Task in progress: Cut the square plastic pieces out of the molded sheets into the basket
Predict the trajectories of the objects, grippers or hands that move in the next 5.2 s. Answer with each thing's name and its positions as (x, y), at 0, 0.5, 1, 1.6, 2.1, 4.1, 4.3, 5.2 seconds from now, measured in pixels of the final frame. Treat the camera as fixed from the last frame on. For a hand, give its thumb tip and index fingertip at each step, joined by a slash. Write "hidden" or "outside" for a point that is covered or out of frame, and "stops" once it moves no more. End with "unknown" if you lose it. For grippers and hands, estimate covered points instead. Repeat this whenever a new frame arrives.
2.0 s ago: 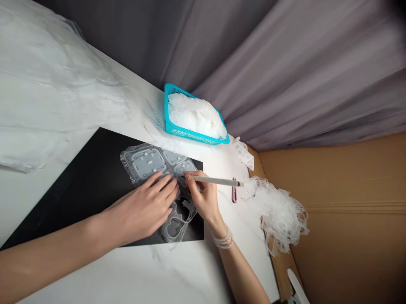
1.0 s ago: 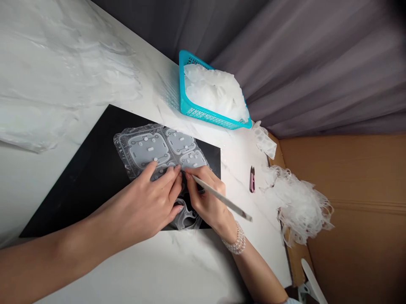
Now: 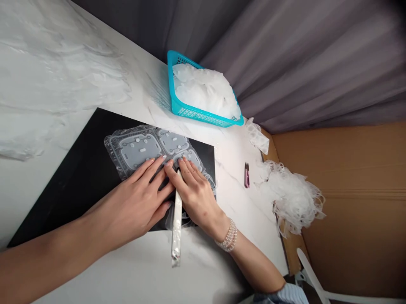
white-handled craft knife: (177, 218) (274, 158) (265, 220) (229, 167) (220, 167) (233, 85) (223, 178) (195, 162)
translucent molded plastic sheet: (159, 165) (170, 174) (168, 181) (168, 181) (171, 180) (171, 182) (170, 183) (156, 186)
square translucent plastic piece: (189, 160) (223, 154) (182, 166) (184, 166) (177, 112) hidden hidden hidden
left hand: (171, 200)/(175, 176) (174, 203)/(176, 176) (200, 141)/(198, 156) (199, 156)/(193, 157) (183, 90)/(189, 92) (149, 164)/(165, 153) (155, 187)/(170, 167) (144, 191)/(157, 172)
right hand: (177, 182)/(165, 166) (241, 147)/(241, 143) (229, 165)/(215, 171) (198, 149)/(216, 155) (207, 152)/(220, 157) (236, 68)/(229, 89) (207, 147)/(198, 158) (160, 159)/(152, 159)

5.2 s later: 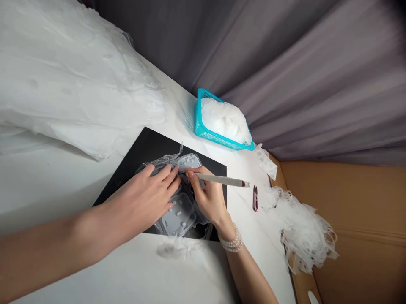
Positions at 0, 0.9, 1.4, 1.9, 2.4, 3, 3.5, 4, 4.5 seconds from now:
white-handled craft knife: (217, 179) (182, 212) (256, 170) (248, 226) (236, 181) (237, 191) (228, 209) (241, 216) (232, 188)
translucent molded plastic sheet: (178, 196) (176, 195) (184, 198) (185, 206) (185, 206) (185, 206) (185, 206) (185, 206) (193, 193)
square translucent plastic piece: (188, 162) (188, 162) (213, 168) (183, 170) (176, 180) (176, 171) (178, 174) (180, 172) (170, 208)
left hand: (170, 199)/(179, 183) (166, 197)/(175, 180) (166, 198)/(179, 178) (205, 151)/(202, 176) (199, 176)/(203, 176) (198, 169)/(199, 160) (203, 177)/(199, 166) (205, 178)/(204, 167) (194, 223)/(204, 210)
right hand: (190, 173)/(182, 172) (182, 184)/(174, 168) (237, 158)/(232, 154) (209, 203)/(195, 191) (207, 158)/(221, 168) (203, 182)/(221, 179) (202, 186)/(222, 184) (210, 185)/(229, 189) (218, 168)/(227, 175)

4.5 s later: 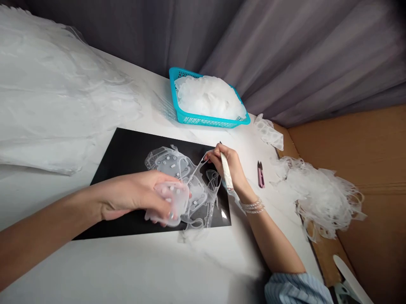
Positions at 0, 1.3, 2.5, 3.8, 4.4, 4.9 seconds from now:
white-handled craft knife: (226, 171) (204, 206) (240, 153) (185, 191) (171, 227) (208, 188)
translucent molded plastic sheet: (187, 184) (181, 185) (181, 185) (178, 173) (180, 175) (176, 184)
square translucent plastic piece: (170, 203) (149, 226) (205, 152) hidden hidden hidden
square translucent plastic piece: (168, 163) (168, 163) (168, 163) (168, 163) (168, 163) (159, 163)
left hand: (177, 217)/(192, 201) (178, 219)/(169, 228) (188, 172)/(192, 155) (147, 209)/(158, 185) (147, 211)/(154, 189) (147, 210)/(154, 185)
right hand: (207, 153)/(218, 158) (185, 189)/(197, 206) (209, 143)/(226, 142) (152, 181)/(148, 186) (151, 191)/(149, 189) (176, 170)/(166, 162)

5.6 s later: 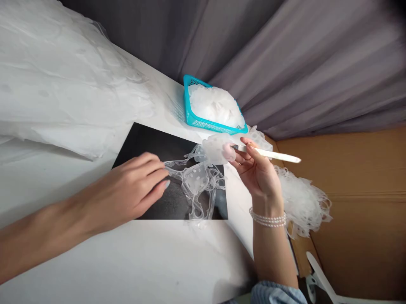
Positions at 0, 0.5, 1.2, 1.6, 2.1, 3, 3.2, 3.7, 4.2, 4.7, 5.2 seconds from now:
white-handled craft knife: (266, 154) (248, 174) (222, 183) (249, 186) (272, 211) (247, 211) (248, 212) (254, 145) (243, 115) (226, 175) (220, 143)
square translucent plastic piece: (216, 149) (178, 172) (173, 170) (180, 171) (184, 172) (189, 161) (190, 161) (221, 128) hidden hidden hidden
square translucent plastic piece: (197, 178) (197, 178) (197, 178) (197, 178) (197, 178) (197, 178) (197, 178) (197, 178) (197, 178) (191, 168) (179, 174)
square translucent plastic piece: (200, 155) (200, 155) (200, 155) (200, 155) (200, 155) (200, 155) (200, 155) (200, 155) (200, 155) (198, 157) (190, 154)
left hand: (166, 186)/(173, 179) (196, 166)/(194, 171) (193, 170)/(190, 175) (201, 167)/(203, 171) (204, 171)/(212, 160) (185, 159)/(179, 177) (190, 159)/(187, 178) (179, 155)/(191, 146) (173, 160)/(181, 147) (179, 146)/(179, 153) (186, 138)/(188, 136)
right hand: (246, 144)/(241, 139) (218, 150)/(223, 164) (196, 160)/(211, 165) (217, 155)/(232, 168) (218, 171)/(247, 191) (219, 180)/(239, 208) (222, 181)/(240, 208) (240, 110)/(253, 126) (239, 104)/(243, 112) (212, 161)/(223, 167) (195, 142)/(204, 142)

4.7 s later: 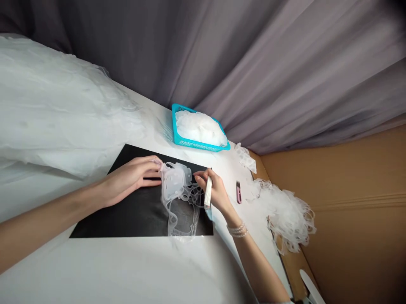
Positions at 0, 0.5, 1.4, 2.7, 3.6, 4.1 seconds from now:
white-handled craft knife: (208, 189) (197, 161) (211, 184) (185, 180) (181, 209) (164, 221)
translucent molded plastic sheet: (180, 194) (170, 193) (162, 187) (141, 182) (139, 183) (140, 179)
square translucent plastic piece: (173, 183) (159, 188) (201, 198) (193, 217) stops
square translucent plastic piece: (182, 173) (175, 171) (164, 167) (151, 171) stops
left hand: (163, 164)/(164, 170) (166, 158)/(170, 156) (168, 154)/(164, 153) (156, 211)/(148, 187) (156, 217)/(148, 190) (154, 213)/(144, 191)
right hand: (196, 176)/(206, 181) (175, 160)/(185, 160) (205, 173)/(214, 176) (156, 180)/(149, 179) (155, 193)/(145, 192) (150, 197)/(137, 192)

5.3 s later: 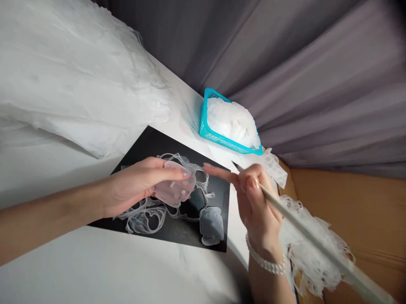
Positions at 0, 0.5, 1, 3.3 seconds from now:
white-handled craft knife: (308, 232) (227, 222) (206, 194) (274, 174)
translucent molded plastic sheet: (162, 198) (162, 198) (164, 189) (179, 197)
square translucent plastic piece: (174, 185) (176, 188) (179, 197) (239, 140)
left hand: (185, 166)/(197, 183) (194, 192)/(186, 204) (197, 210)/(198, 219) (179, 169)/(187, 155)
right hand: (243, 179)/(230, 193) (189, 186)/(211, 188) (200, 170)/(208, 179) (260, 139)/(270, 158)

